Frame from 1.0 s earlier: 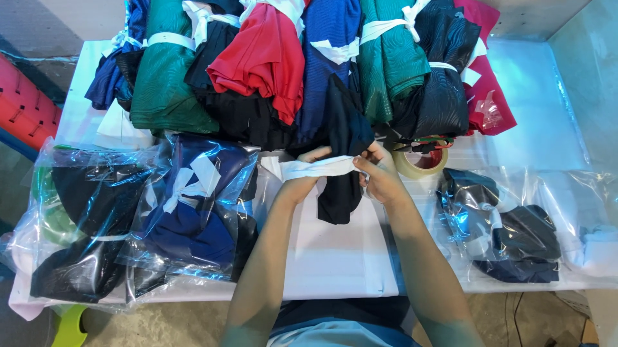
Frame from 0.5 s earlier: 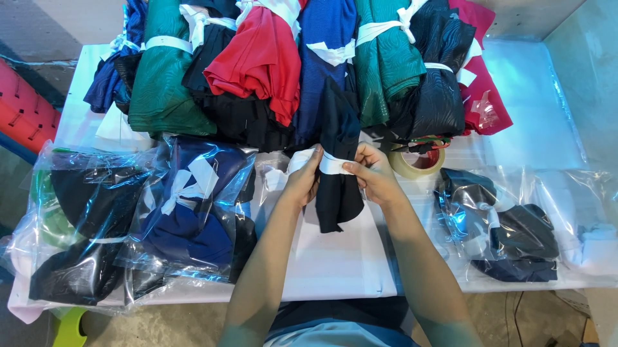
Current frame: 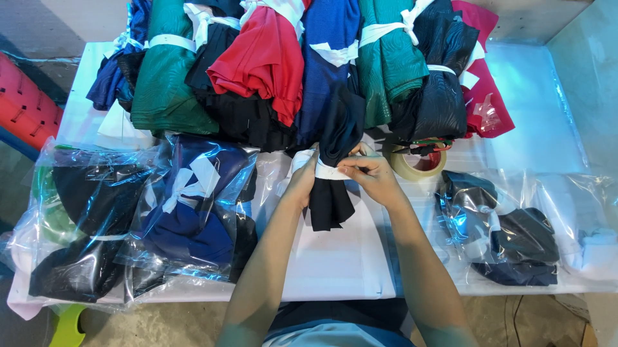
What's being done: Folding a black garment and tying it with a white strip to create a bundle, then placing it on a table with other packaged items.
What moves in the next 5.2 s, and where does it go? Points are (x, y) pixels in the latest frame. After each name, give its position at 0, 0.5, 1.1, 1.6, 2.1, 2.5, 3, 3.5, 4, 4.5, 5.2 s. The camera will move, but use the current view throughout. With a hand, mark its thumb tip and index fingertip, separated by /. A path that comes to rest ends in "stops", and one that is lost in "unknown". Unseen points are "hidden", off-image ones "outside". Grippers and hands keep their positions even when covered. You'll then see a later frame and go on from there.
black folded garment: (334, 158) (330, 154) (329, 163) (357, 181) (342, 171) (347, 172) (328, 171) (326, 172) (326, 173) (336, 177) (340, 171)
white fabric strip: (326, 170) (329, 163) (324, 175) (331, 169) (319, 166) (319, 160) (329, 157) (334, 160) (338, 161) (341, 158) (346, 150)
left hand: (320, 149)/(328, 158) (311, 138)/(323, 144) (352, 134)/(340, 150) (350, 163)/(353, 166) (343, 159)/(331, 159) (343, 161)/(335, 160) (335, 186)/(324, 157) (331, 177)/(326, 158) (327, 187)/(324, 164) (339, 180)/(332, 157) (346, 176)/(335, 148)
right hand: (341, 166)/(338, 168) (349, 155)/(348, 157) (361, 151)/(353, 154) (370, 141)/(365, 146) (354, 158)/(340, 145) (326, 175)/(330, 157) (337, 157)/(335, 166) (343, 156)/(355, 174) (344, 152)/(350, 169) (342, 151)/(341, 162) (353, 152)/(345, 155)

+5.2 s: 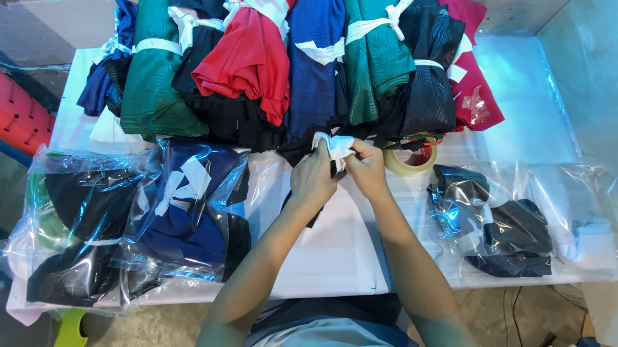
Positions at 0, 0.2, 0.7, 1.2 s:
black folded garment: (332, 169) (322, 179) stops
left hand: (338, 173)/(327, 146) (340, 167)/(329, 145) (331, 149)/(331, 148) (339, 157)/(336, 139)

